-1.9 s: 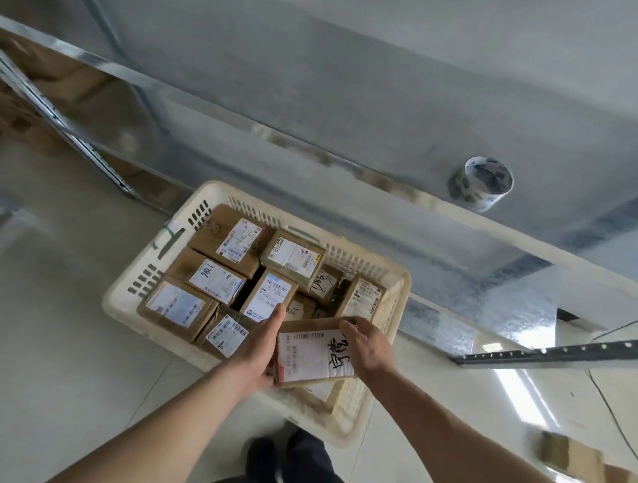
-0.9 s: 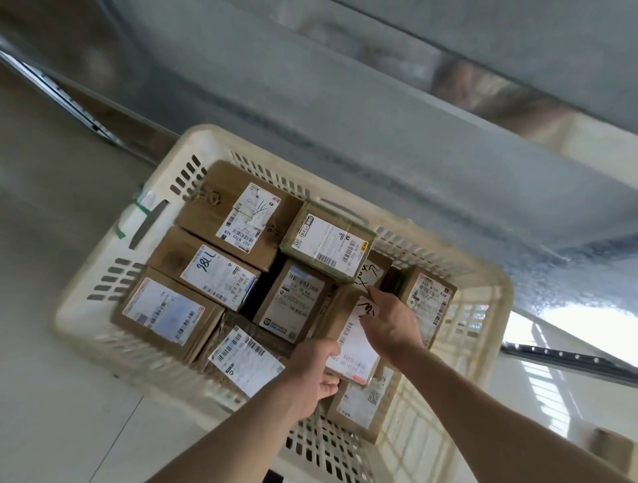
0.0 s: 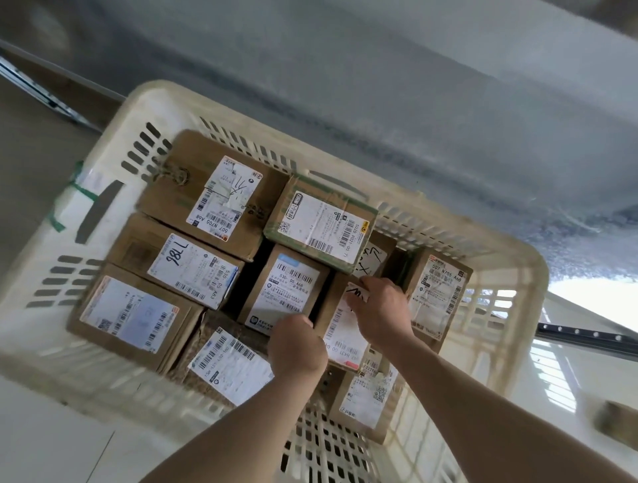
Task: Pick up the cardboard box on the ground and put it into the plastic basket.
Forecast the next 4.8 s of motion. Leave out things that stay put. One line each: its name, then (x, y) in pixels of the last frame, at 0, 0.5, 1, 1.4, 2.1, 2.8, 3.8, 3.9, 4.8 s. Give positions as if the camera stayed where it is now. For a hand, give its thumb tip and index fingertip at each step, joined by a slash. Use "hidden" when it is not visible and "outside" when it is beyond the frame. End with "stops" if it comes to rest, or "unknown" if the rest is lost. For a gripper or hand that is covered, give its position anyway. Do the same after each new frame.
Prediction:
left hand: (303, 333)/(308, 323) (319, 326)/(313, 327) (345, 333)/(319, 362) unknown
right hand: (349, 292)/(355, 285) (348, 287)/(358, 274) (451, 331)/(429, 332) unknown

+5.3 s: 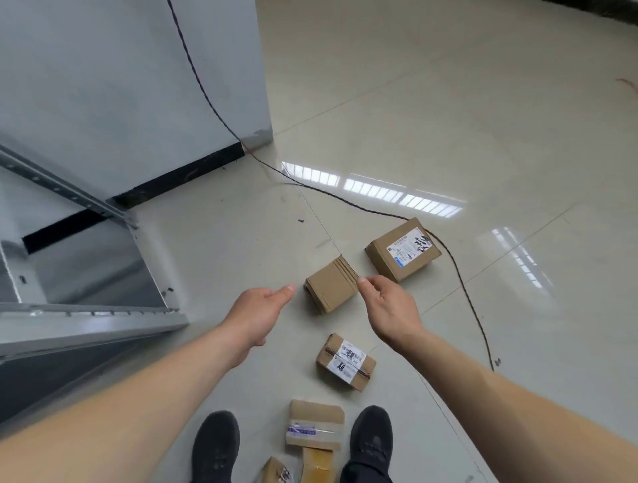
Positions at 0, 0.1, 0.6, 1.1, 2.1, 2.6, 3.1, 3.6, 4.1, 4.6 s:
squarish cardboard box with white label: (332, 284) (332, 284) (327, 290) (304, 292) (288, 310) (270, 370) hidden hidden hidden hidden
left hand: (291, 284)/(285, 299) (298, 280)/(294, 295) (306, 270)/(305, 282) (269, 285)/(281, 303) (257, 289)/(274, 301) (171, 335)/(220, 362) unknown
right hand: (363, 274)/(361, 281) (355, 273)/(359, 275) (335, 269)/(345, 263) (333, 282)/(327, 301) (309, 291)/(300, 298) (327, 350)/(291, 374) unknown

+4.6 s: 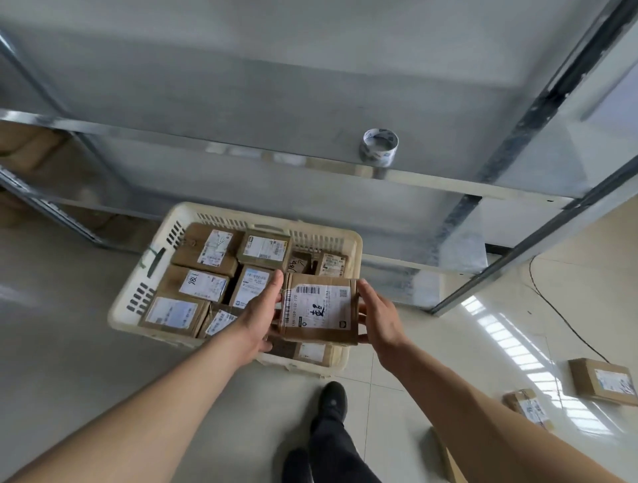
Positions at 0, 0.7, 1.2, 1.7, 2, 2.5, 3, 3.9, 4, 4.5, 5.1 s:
squarish cardboard box with white label: (319, 309) (305, 332) (310, 338) (314, 344) (321, 335) (318, 329) (318, 335) stops
left hand: (282, 267)/(291, 291) (286, 280)/(296, 301) (302, 307)/(303, 308) (317, 312)/(316, 301) (316, 324)/(315, 305) (310, 317)/(310, 306) (319, 245)/(319, 252) (313, 234)/(324, 245) (316, 239)/(327, 252) (317, 253)/(328, 269) (320, 266)/(321, 270)
right hand: (359, 280)/(341, 292) (312, 298)/(322, 304) (307, 323)/(326, 312) (309, 331)/(316, 340) (308, 327)/(329, 327) (310, 316)/(322, 313) (331, 245)/(334, 257) (354, 251)/(353, 258) (360, 258)/(356, 265) (358, 270)/(346, 274) (362, 277)/(353, 280)

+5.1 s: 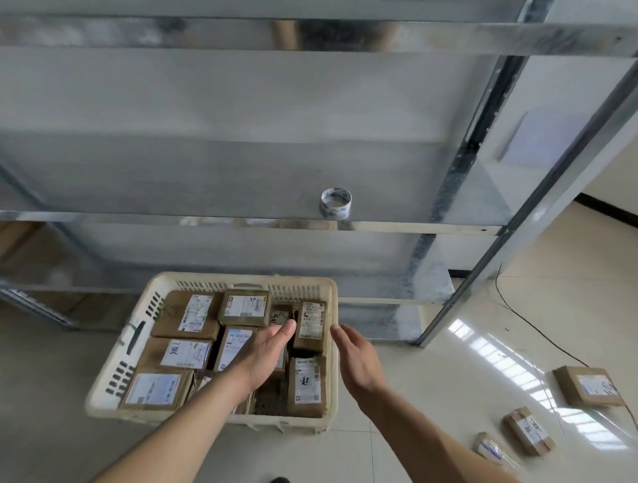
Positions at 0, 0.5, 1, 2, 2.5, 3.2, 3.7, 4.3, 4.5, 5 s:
long cardboard box with bold handwriting on label: outside outside outside outside outside outside outside (555, 435) (560, 423) (453, 406)
left hand: (292, 317)/(295, 320) (382, 327)/(374, 344) (533, 404)/(508, 395) (581, 432)/(555, 434) (510, 453)/(494, 454) (477, 462)/(460, 465) (482, 458)/(477, 469) (544, 390)/(547, 408) (550, 379)/(558, 403) (426, 376)/(439, 391)
right hand: (331, 321)/(325, 325) (436, 360)/(435, 365) outside outside outside outside outside (607, 452)/(595, 446) (616, 434)/(617, 432) (497, 400)/(496, 407)

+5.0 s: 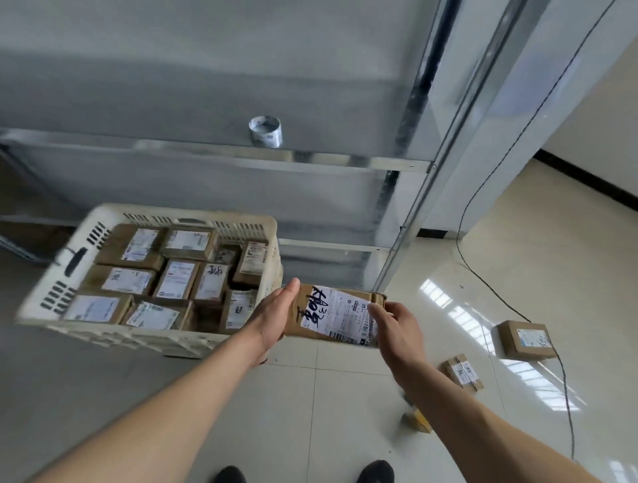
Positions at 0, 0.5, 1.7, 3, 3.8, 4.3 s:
long cardboard box with bold handwriting on label: (335, 315) (195, 298) (114, 224) (114, 237) (85, 310) (83, 313)
left hand: (297, 277)/(315, 296) (127, 255)/(160, 265) (74, 207)/(84, 210) (81, 238)/(87, 231) (40, 292)/(63, 281) (37, 293)/(54, 284)
right hand: (367, 305)/(368, 313) (222, 288)/(227, 292) (109, 212)/(122, 223) (109, 230)/(129, 234) (92, 297)/(105, 290) (89, 305)/(104, 293)

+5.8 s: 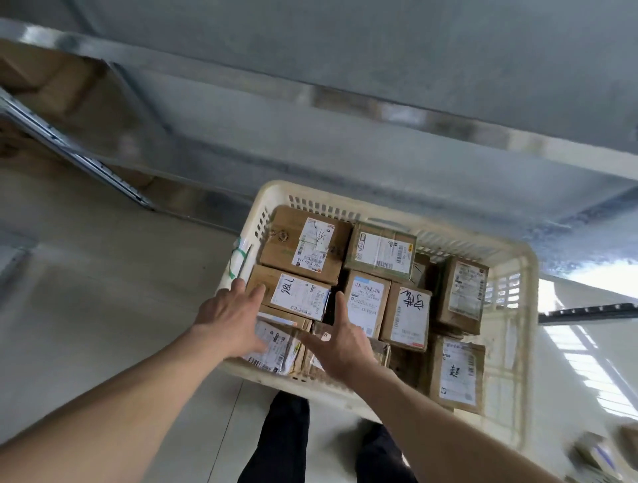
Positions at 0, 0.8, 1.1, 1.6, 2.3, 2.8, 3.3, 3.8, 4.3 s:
small cardboard box with purple-printed tape: (596, 453) (596, 453) (596, 453) (596, 453) (596, 453) (596, 453) (596, 453) (599, 462) (618, 458)
left hand: (272, 347)/(261, 281) (579, 351)/(493, 288) outside/(637, 341) outside outside outside outside outside/(604, 437) (634, 439)/(612, 445)
right hand: (301, 329)/(342, 287) outside outside outside outside outside outside outside/(633, 481) outside

